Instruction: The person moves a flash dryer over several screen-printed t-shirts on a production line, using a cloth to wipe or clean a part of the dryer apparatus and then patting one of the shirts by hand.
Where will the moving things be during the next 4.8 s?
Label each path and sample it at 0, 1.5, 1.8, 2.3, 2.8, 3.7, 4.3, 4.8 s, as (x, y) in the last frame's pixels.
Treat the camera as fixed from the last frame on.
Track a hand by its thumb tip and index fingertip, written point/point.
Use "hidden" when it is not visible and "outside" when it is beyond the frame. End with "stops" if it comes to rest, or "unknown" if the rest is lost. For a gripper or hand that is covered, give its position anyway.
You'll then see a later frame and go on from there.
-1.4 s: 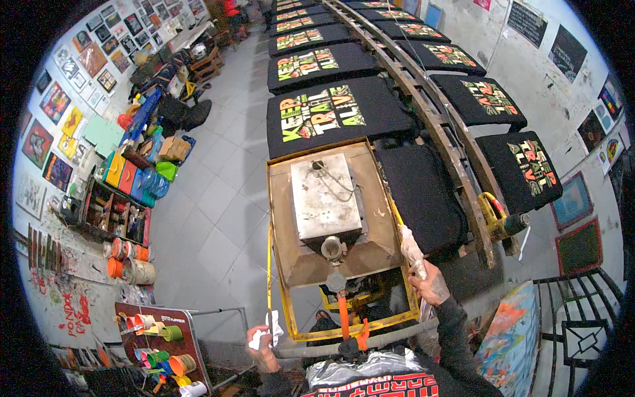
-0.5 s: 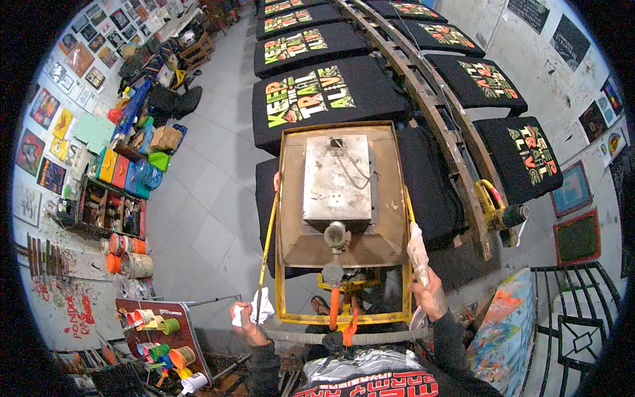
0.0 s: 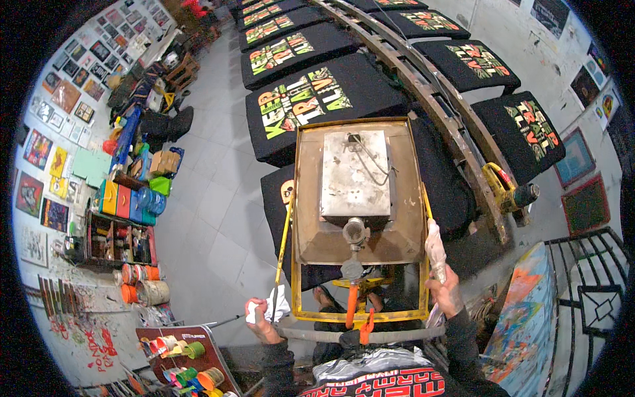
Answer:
yellow-framed flash dryer: (356, 214) (340, 227) (348, 223) (345, 220) (353, 216) (356, 217) stops
white cloth: (268, 307) (221, 255) (224, 245) (227, 240) (242, 212) (317, 205) (314, 201) (190, 241)
left hand: (262, 304)/(261, 302) (227, 252)/(226, 250) (232, 248)/(230, 245) (235, 244)/(234, 239) (233, 198)/(257, 200) (315, 207)/(313, 190) (308, 204)/(308, 186) (178, 217)/(183, 220)
right hand: (429, 282)/(435, 273) (368, 321)/(379, 318) (368, 324)/(380, 321) (366, 320)/(377, 318) (360, 316)/(372, 311) (357, 319)/(369, 315) (359, 317)/(369, 312) (363, 319)/(373, 315)

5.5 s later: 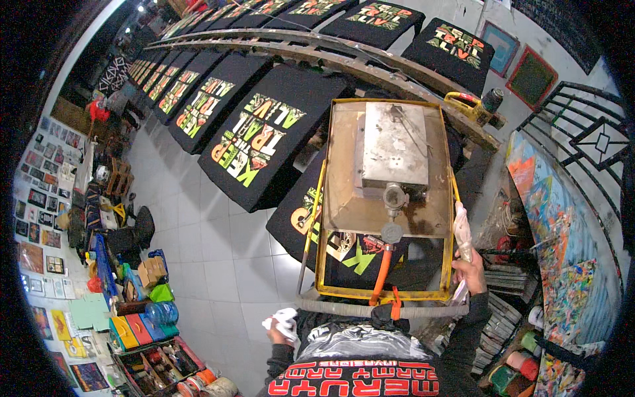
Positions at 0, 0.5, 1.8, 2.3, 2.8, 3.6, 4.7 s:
white cloth: (283, 323) (266, 329) (326, 309) (319, 307) (321, 307) (322, 307) (354, 308)
left hand: (273, 316)/(275, 315) (254, 316)/(254, 307) (341, 308)/(334, 298) (333, 302)/(333, 300) (335, 303)/(336, 298) (338, 303)/(338, 297) (337, 316)/(357, 302)
right hand: (454, 263)/(459, 252) (454, 264)/(459, 254) (454, 266)/(458, 256) (457, 264)/(461, 255) (457, 263)/(461, 256) (459, 263)/(462, 255) (477, 264)/(474, 258)

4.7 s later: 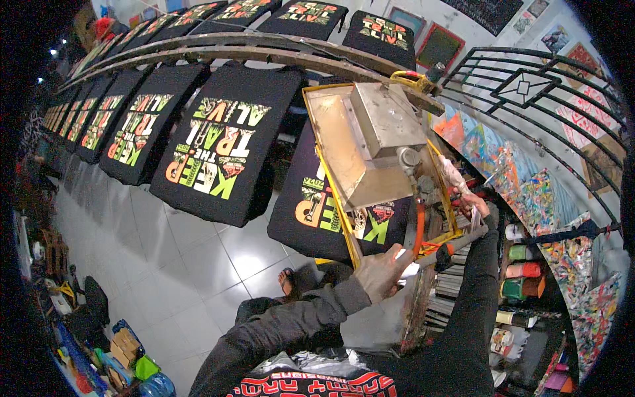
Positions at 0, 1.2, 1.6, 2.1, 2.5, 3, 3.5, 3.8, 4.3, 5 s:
yellow-framed flash dryer: (387, 159) (372, 211) (363, 221) (356, 225) (362, 223) (348, 228) (353, 219) (359, 217) (363, 214) (355, 222)
white cloth: (408, 267) (297, 331) (262, 328) (241, 314) (248, 321) (225, 301) (210, 212) (219, 201) (226, 182) (216, 179)
left hand: (393, 285)/(409, 260) (296, 337)/(310, 320) (259, 328)/(275, 322) (258, 331)/(254, 309) (257, 324)/(263, 317) (235, 305)/(242, 302) (231, 219)/(226, 210) (231, 213)/(236, 200) (243, 195)/(242, 182) (229, 192)/(234, 180)
right hand: (461, 202)/(454, 199) (424, 293)/(425, 277) (407, 320)/(410, 307) (389, 325)/(394, 316) (399, 324)/(406, 324) (385, 343)/(394, 335) (330, 337)/(339, 335) (326, 338)/(334, 337) (328, 335)/(339, 337) (307, 332)/(322, 334)

